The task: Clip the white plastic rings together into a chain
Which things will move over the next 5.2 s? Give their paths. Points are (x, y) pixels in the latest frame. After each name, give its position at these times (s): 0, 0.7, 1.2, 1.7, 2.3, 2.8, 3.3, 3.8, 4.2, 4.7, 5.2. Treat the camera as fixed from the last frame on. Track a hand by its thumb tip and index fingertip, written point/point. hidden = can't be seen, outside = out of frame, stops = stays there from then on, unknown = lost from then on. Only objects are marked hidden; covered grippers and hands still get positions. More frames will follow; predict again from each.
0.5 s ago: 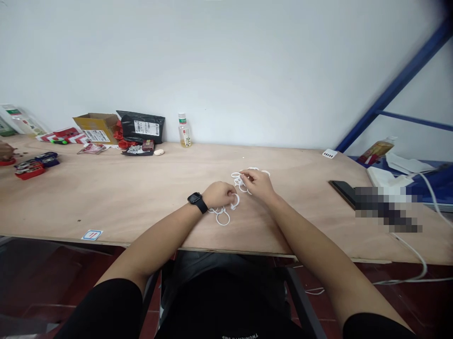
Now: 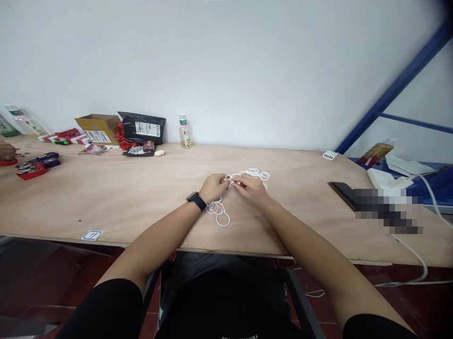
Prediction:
white plastic ring: (229, 180) (233, 184) (238, 184) hidden hidden hidden hidden hidden hidden hidden hidden
white plastic ring: hidden hidden (216, 198) (220, 195) (226, 188) (230, 180) (233, 180) (234, 182) (238, 181) hidden hidden
left hand: (228, 180)/(231, 178) (234, 182)/(235, 182) (221, 176)/(221, 178) (224, 179)/(225, 181) (225, 183)/(226, 186) (227, 178)/(229, 176) (233, 180)/(233, 178) (234, 181)/(232, 182) (227, 182)/(226, 182) stops
right hand: (234, 184)/(229, 181) (236, 181)/(231, 180) (237, 183)/(233, 180) (226, 196)/(223, 199) (233, 186)/(228, 188) (235, 182)/(232, 182) (235, 181)/(232, 176) (235, 181)/(233, 181) (241, 178)/(237, 175) (222, 200)/(215, 199) (225, 196)/(222, 192)

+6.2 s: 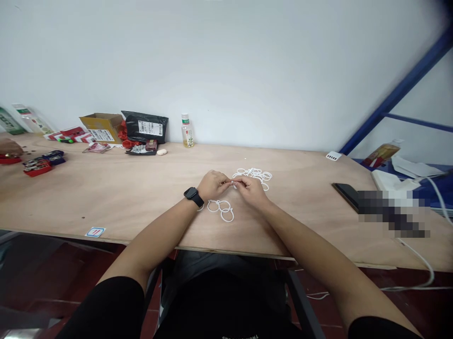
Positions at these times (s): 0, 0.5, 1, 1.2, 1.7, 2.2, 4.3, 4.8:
white plastic ring: (224, 205) (224, 205) (226, 198) (232, 187) (234, 182) (233, 180) hidden hidden
white plastic ring: (227, 215) (227, 215) (227, 215) (227, 215) (227, 215) (227, 215) (239, 183) (232, 183)
left hand: (233, 183)/(231, 185) (227, 175)/(228, 177) (228, 177)/(228, 179) (228, 178)/(232, 181) (232, 180)/(233, 181) (232, 180)/(232, 183) (240, 189)/(243, 187) (234, 179)/(233, 180)
right hand: (235, 182)/(229, 181) (240, 181)/(235, 178) (227, 193)/(225, 194) (233, 183)/(230, 183) (236, 180)/(232, 180) (235, 181)/(231, 179) unknown

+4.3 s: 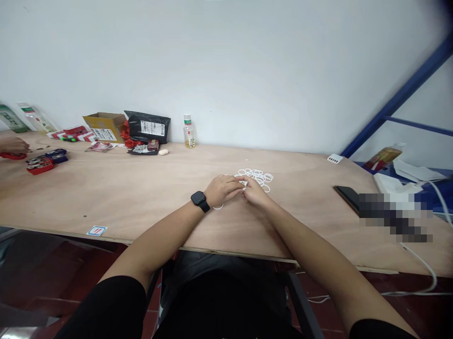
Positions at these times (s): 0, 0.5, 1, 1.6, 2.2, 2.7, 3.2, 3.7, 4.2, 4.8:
white plastic ring: (218, 204) (218, 204) (218, 204) (217, 204) (232, 184) (234, 185) (235, 183) (236, 181) (241, 179) hidden
white plastic ring: (200, 206) (200, 206) (200, 206) (200, 206) hidden hidden hidden hidden (200, 205) (232, 187)
left hand: (242, 190)/(245, 188) (236, 180)/(234, 181) (236, 179)/(235, 181) (226, 171)/(227, 173) (230, 178)/(232, 179) (232, 176)/(234, 180) (236, 180)/(237, 182) (235, 178)/(237, 179) (203, 202)/(201, 194) (233, 183)/(231, 183)

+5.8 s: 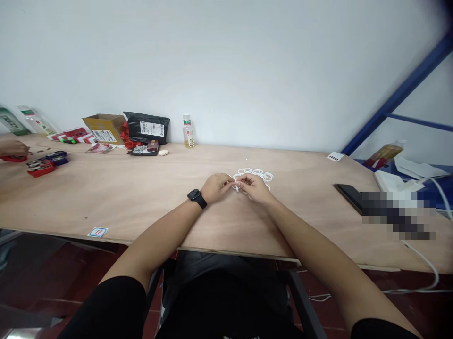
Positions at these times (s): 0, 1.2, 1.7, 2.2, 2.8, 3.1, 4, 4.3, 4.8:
pile of white plastic rings: (254, 177) (228, 203) (229, 205) (233, 207) stops
white plastic ring: hidden hidden hidden (235, 181) (236, 181) (236, 182) (251, 174) stops
white plastic ring: hidden hidden hidden hidden hidden hidden (228, 189) (235, 180) (237, 184)
left hand: (236, 183)/(235, 185) (231, 181)/(232, 182) (232, 179)/(232, 187) (232, 182)/(232, 181) (234, 184)/(233, 185) (236, 184)/(234, 186) (227, 189)/(226, 190) (232, 181)/(232, 182) (235, 183)/(234, 185)
right hand: (236, 182)/(236, 182) (228, 196)/(222, 189) (237, 188)/(230, 185) (239, 182)/(235, 179) (238, 182)/(232, 179) (240, 183)/(233, 181) (250, 178)/(245, 173) (238, 182)/(232, 178) (241, 184)/(234, 183)

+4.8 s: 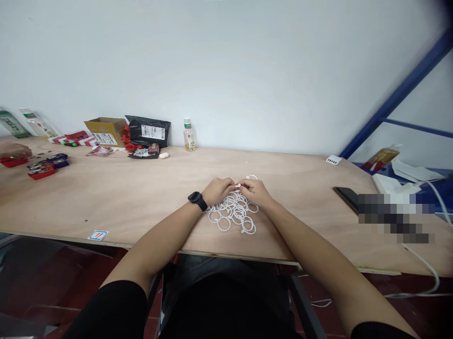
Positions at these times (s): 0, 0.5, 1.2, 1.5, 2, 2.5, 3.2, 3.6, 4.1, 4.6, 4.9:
white plastic ring: (238, 186) (241, 183) (265, 181) stops
white plastic ring: hidden hidden (241, 195) (243, 192) (236, 182) (233, 185) hidden hidden hidden hidden hidden
white plastic ring: hidden hidden hidden hidden hidden hidden hidden (238, 191) (237, 186) (234, 187) (233, 182)
left hand: (236, 186)/(235, 188) (236, 187)/(237, 184) (236, 197)/(238, 197) (234, 199)/(236, 199) (232, 180)/(236, 180) (226, 184)/(230, 185) (234, 189)/(235, 183) (235, 192)/(237, 189) (233, 187)/(238, 183) (229, 185)/(235, 187) (227, 183)/(235, 178)
right hand: (241, 187)/(235, 186) (246, 183)/(241, 181) (245, 192)/(242, 194) (243, 186)/(242, 187) (239, 184)/(237, 180) (236, 188)/(234, 184) (251, 189)/(242, 187) (242, 194)/(240, 194) (240, 184)/(240, 186) stops

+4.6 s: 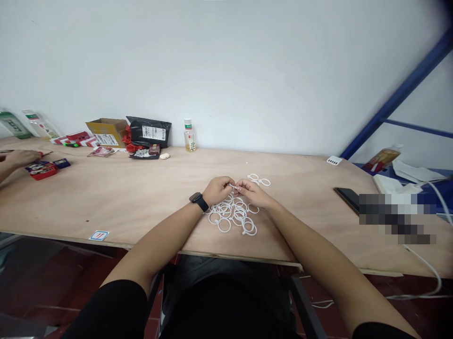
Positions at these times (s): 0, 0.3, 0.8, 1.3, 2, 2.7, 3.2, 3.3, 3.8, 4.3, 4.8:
white plastic ring: hidden hidden (236, 197) (236, 188) (234, 189) (243, 184) hidden hidden hidden hidden hidden
white plastic ring: hidden hidden hidden hidden hidden (239, 203) (240, 186) (239, 186) (235, 184) (238, 188) (235, 185)
left hand: (229, 186)/(235, 187) (227, 183)/(235, 178) (230, 184)/(235, 180) (233, 186)/(237, 182) (228, 184)/(233, 186) (230, 185)/(234, 181) (237, 190)/(239, 185) (237, 190)/(239, 186) (230, 184)/(236, 181) (236, 188)/(239, 186) (231, 185)/(235, 185)
right hand: (237, 188)/(237, 190) (238, 185)/(238, 187) (236, 198)/(236, 198) (238, 186)/(241, 186) (234, 193)/(235, 194) (239, 203)/(236, 201) (244, 186)/(241, 182) (244, 187)/(239, 182) (238, 189)/(237, 190) (241, 187)/(237, 185) (237, 189)/(234, 188)

